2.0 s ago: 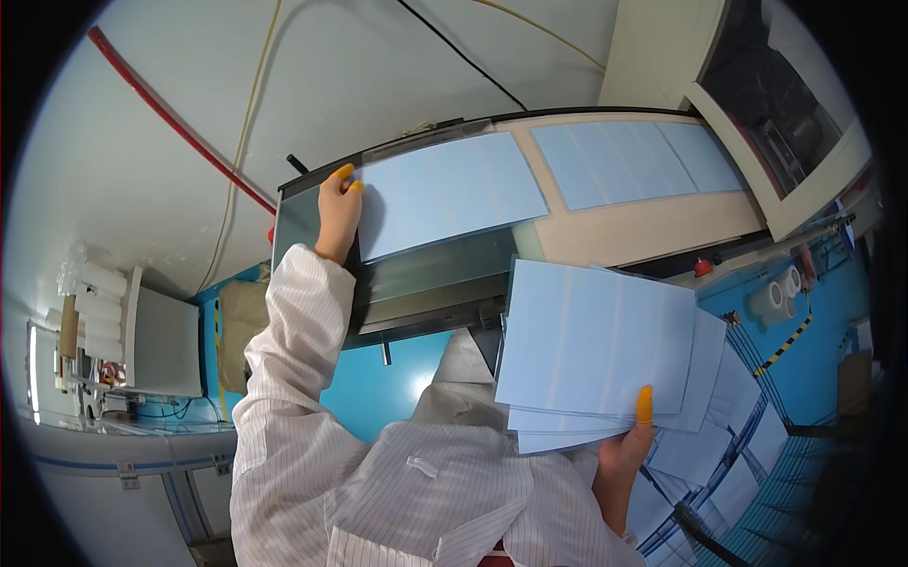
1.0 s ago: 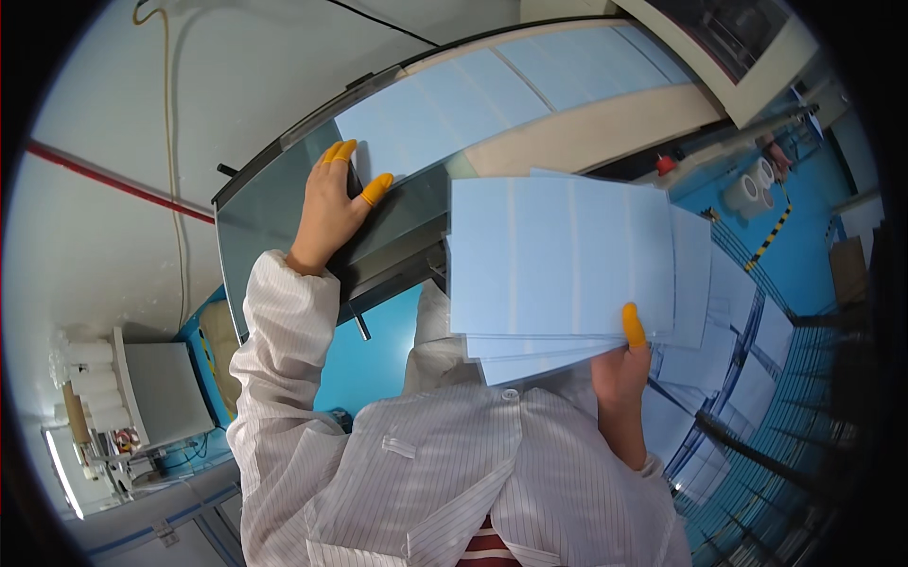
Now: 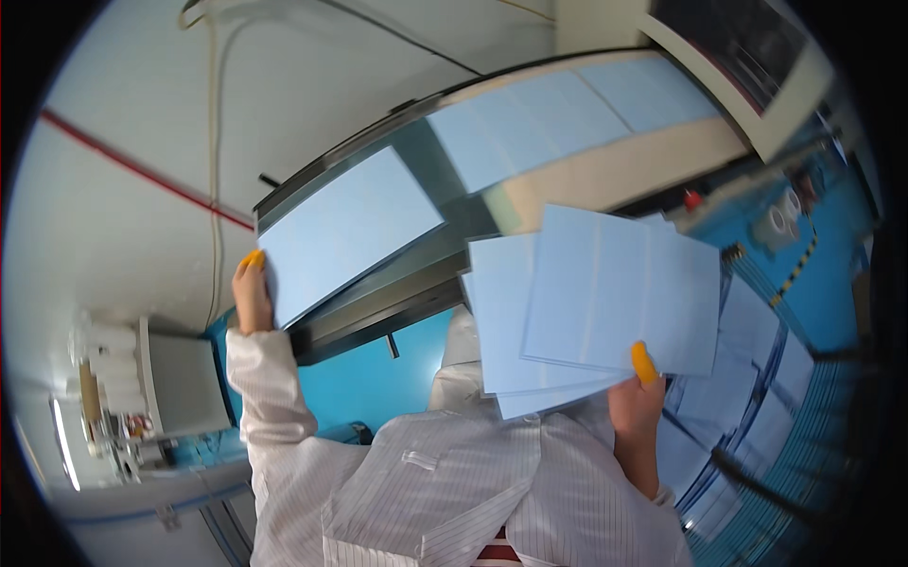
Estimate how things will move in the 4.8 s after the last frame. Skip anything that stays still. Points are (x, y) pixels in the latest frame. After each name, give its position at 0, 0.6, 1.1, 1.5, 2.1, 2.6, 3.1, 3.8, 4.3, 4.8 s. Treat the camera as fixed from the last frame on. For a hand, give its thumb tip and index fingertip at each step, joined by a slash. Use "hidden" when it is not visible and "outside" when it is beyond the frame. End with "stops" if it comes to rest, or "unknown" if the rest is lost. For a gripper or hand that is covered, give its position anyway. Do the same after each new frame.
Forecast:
light blue sheet: (348, 234) (368, 195) (419, 168) (451, 156) (537, 123) stops
light blue sheet: hidden hidden hidden hidden (574, 272) (529, 253) (348, 227) (413, 176) (440, 159) (440, 150)
thin stack of light blue sheets: (596, 305) (599, 302) (584, 296) (583, 304) (566, 315) (544, 343) (587, 303) (597, 296) (588, 308) (572, 296)
left hand: (256, 262)/(261, 250) (348, 259)/(303, 224) (395, 230)/(350, 200) (388, 216)/(364, 190) (471, 234)/(473, 221) (427, 215)/(433, 200) (260, 249)/(265, 240) (357, 249)/(323, 211) (386, 226)/(353, 192) (378, 212)/(369, 184)
right hand: (634, 352)/(631, 326) (650, 345)/(644, 325) (647, 343)/(637, 322) (628, 353)/(626, 329) (608, 356)/(614, 328) (601, 352)/(603, 328) (642, 339)/(637, 320) (655, 328)/(648, 312) (652, 346)/(647, 321) (631, 340)/(629, 315)

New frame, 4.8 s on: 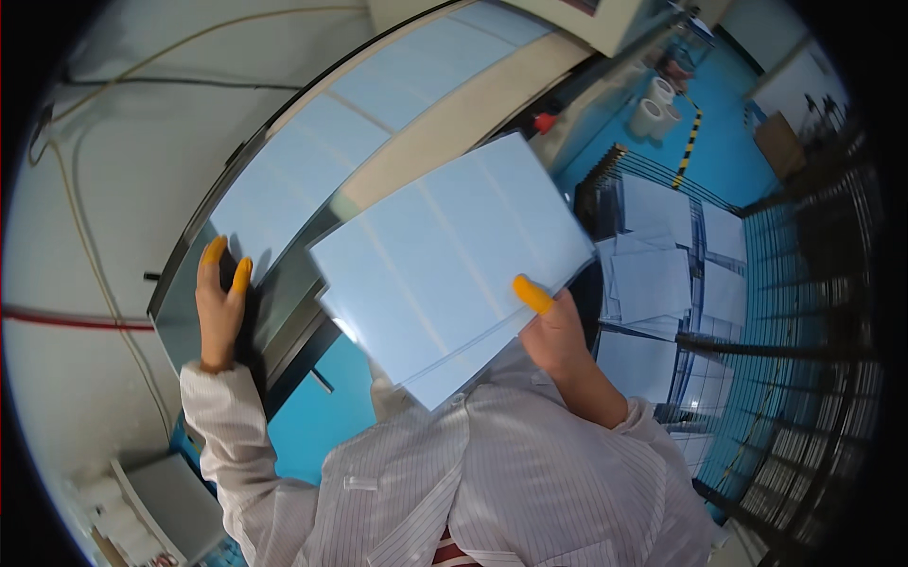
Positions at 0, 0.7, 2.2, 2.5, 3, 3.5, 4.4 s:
light blue sheet: (291, 177) (482, 28) stops
light blue sheet: hidden (274, 265) (262, 216) (271, 202) (374, 103) stops
light blue sheet: hidden (480, 280) (442, 256) (429, 260) (599, 284) (521, 205) (210, 261)
left hand: (243, 265)/(227, 242) (183, 319)/(186, 299) (252, 294)/(210, 272) (247, 284)/(215, 259) (285, 290)/(293, 265) (351, 236)/(357, 206) (165, 356)/(163, 347)
right hand: (529, 282)/(518, 259) (565, 271)/(550, 262) (540, 267)/(521, 243) (536, 276)/(521, 249) (544, 287)/(523, 269) (630, 301)/(627, 302) (681, 315)/(672, 315)

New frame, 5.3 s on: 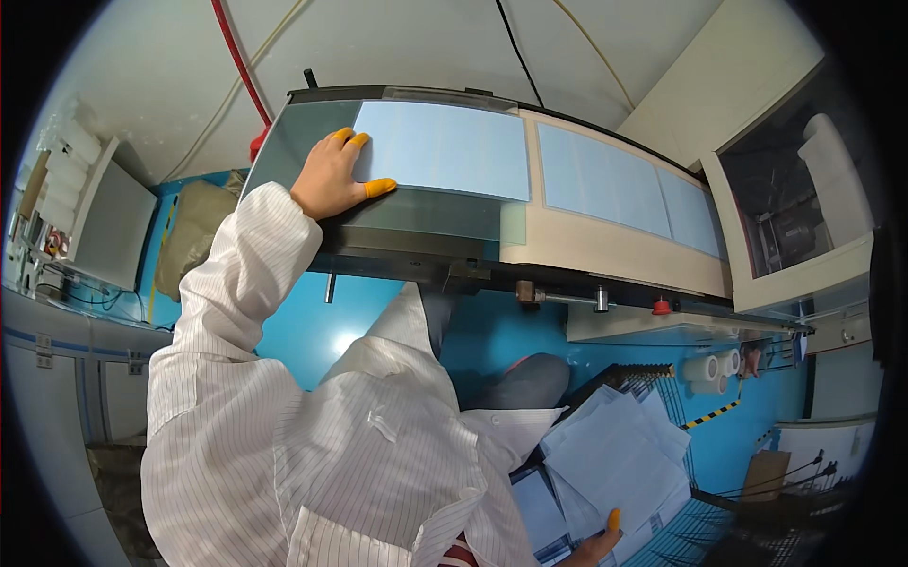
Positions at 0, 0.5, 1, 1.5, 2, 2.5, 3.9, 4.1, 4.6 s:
light blue sheet: (444, 149) (488, 152) (691, 210) stops
light blue sheet: hidden hidden hidden (513, 372) (459, 232) (409, 156) (500, 158) (591, 176) (591, 176)
light blue sheet: hidden hidden hidden hidden hidden hidden hidden (537, 325) (503, 278)
thick stack of light blue sheets: (617, 461) (630, 435) (513, 342) (507, 352) (518, 365) (516, 339) (505, 339) (501, 340) (525, 364)
left hand: (387, 182)/(362, 136) (422, 178)/(404, 134) (450, 221)/(454, 204) (459, 291)/(458, 267) (353, 166)/(364, 149) (329, 128)/(321, 113) (427, 180)/(431, 147) (483, 226)/(491, 200) (371, 156)/(387, 144)
right hand: (613, 514)/(601, 511) (628, 513)/(626, 503) (565, 425)/(564, 405) (562, 431)/(562, 413) (572, 426)/(567, 420) (569, 428)/(568, 427) (563, 431)/(557, 428) (554, 428)/(550, 428) (552, 423)/(548, 415)

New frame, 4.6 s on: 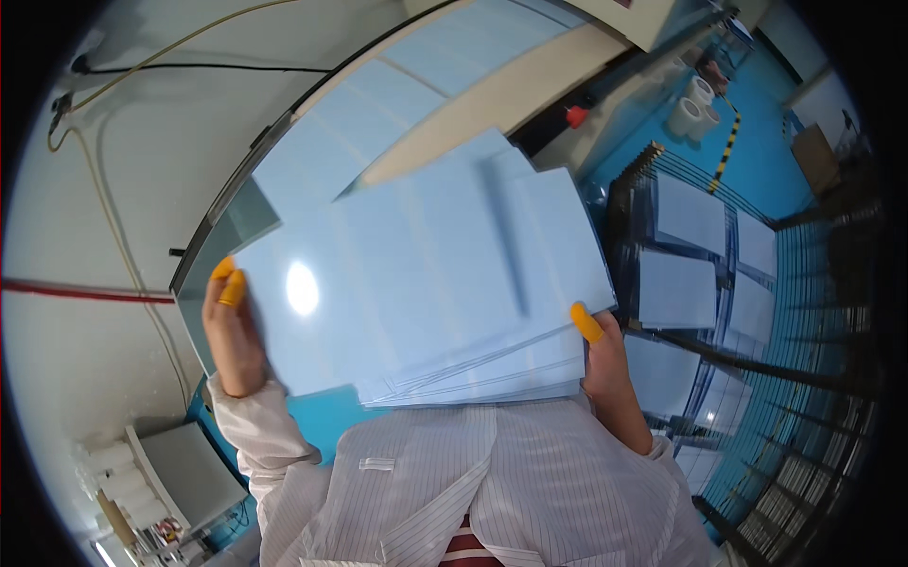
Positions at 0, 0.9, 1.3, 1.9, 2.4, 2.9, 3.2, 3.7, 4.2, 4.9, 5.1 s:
light blue sheet: (376, 276) (226, 263) (238, 237) (284, 196) (291, 161) stops
light blue sheet: hidden hidden hidden hidden hidden (482, 270) (415, 285) (244, 267) (247, 246) (278, 206) (284, 194)
thick stack of light blue sheets: (511, 283) (481, 283) (483, 281) (460, 287) (465, 290) (480, 291) (458, 313) (472, 289) (478, 282) (477, 286) (466, 290)
left hand: (235, 284)/(236, 262) (234, 317)/(202, 304) (264, 291)/(221, 275) (258, 272)/(233, 255) (305, 277)/(297, 260) (351, 289)/(325, 248) (298, 303)/(280, 261) (197, 330)/(190, 316) (256, 307)/(214, 293) (278, 268)/(235, 249) (258, 266)/(234, 250)
right hand: (577, 314)/(572, 305) (583, 296)/(574, 283) (584, 296)/(578, 279) (576, 304)/(568, 294) (572, 309)/(567, 302) (574, 316)/(572, 310) (574, 314)/(565, 301) (587, 298)/(582, 289) (583, 291)/(577, 282) (586, 291)/(577, 284) (577, 292)/(573, 290)

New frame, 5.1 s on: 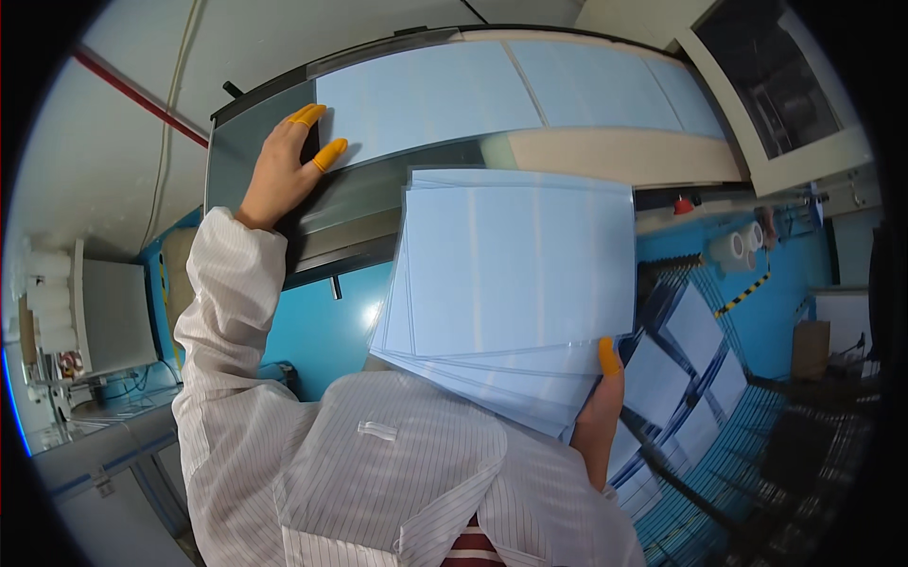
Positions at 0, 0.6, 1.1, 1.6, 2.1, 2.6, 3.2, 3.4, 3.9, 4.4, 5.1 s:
light blue sheet: (426, 96) (627, 83) stops
light blue sheet: hidden (527, 268) (511, 271) (297, 156) (329, 123) (369, 109) (441, 94) (447, 95) (671, 87) stops
light blue sheet: hidden hidden hidden hidden hidden hidden hidden hidden (486, 291) (289, 152) (345, 117)
thick stack of light blue sheets: (511, 286) (513, 291) (507, 313) (495, 290) (510, 294) (507, 291) (494, 300) (491, 293) (504, 293) stops
left hand: (338, 146)/(319, 115) (414, 217)/(394, 201) (343, 199)/(348, 187) (190, 165)/(198, 160) (262, 144)/(237, 128) (323, 177)/(281, 140) (361, 157)/(333, 117) (344, 152)/(332, 120) (374, 254)/(353, 233) (195, 184)/(199, 168) (267, 128)/(253, 112)

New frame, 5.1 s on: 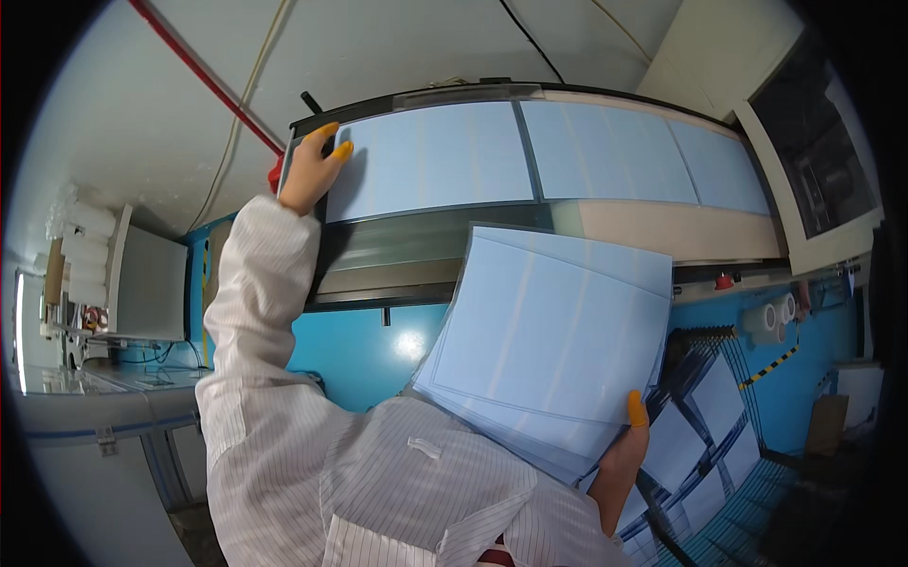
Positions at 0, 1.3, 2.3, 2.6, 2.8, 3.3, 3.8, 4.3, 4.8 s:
light blue sheet: (430, 159) (616, 159) stops
light blue sheet: hidden hidden (427, 221) (372, 183) (396, 165) (435, 161) (468, 158) (511, 149) (535, 149)
thick stack of light blue sheets: (553, 343) (544, 342) (548, 361) (566, 353) (568, 348) (572, 348) (575, 350) (570, 355) (556, 344)
left hand: (346, 151)/(333, 132) (423, 191)/(421, 161) (290, 187)/(304, 174) (269, 182)/(273, 171) (307, 153)/(304, 144) (376, 222)/(344, 171) (409, 217)/(370, 170) (445, 202)/(415, 154) (439, 181)/(432, 147)
right hand: (640, 397)/(626, 384) (634, 402)/(614, 388) (632, 404)/(617, 392) (650, 401)/(634, 384) (653, 401)/(636, 386) (656, 402)/(636, 391) (657, 404)/(636, 392) (655, 409)/(640, 395) (643, 401)/(627, 389)

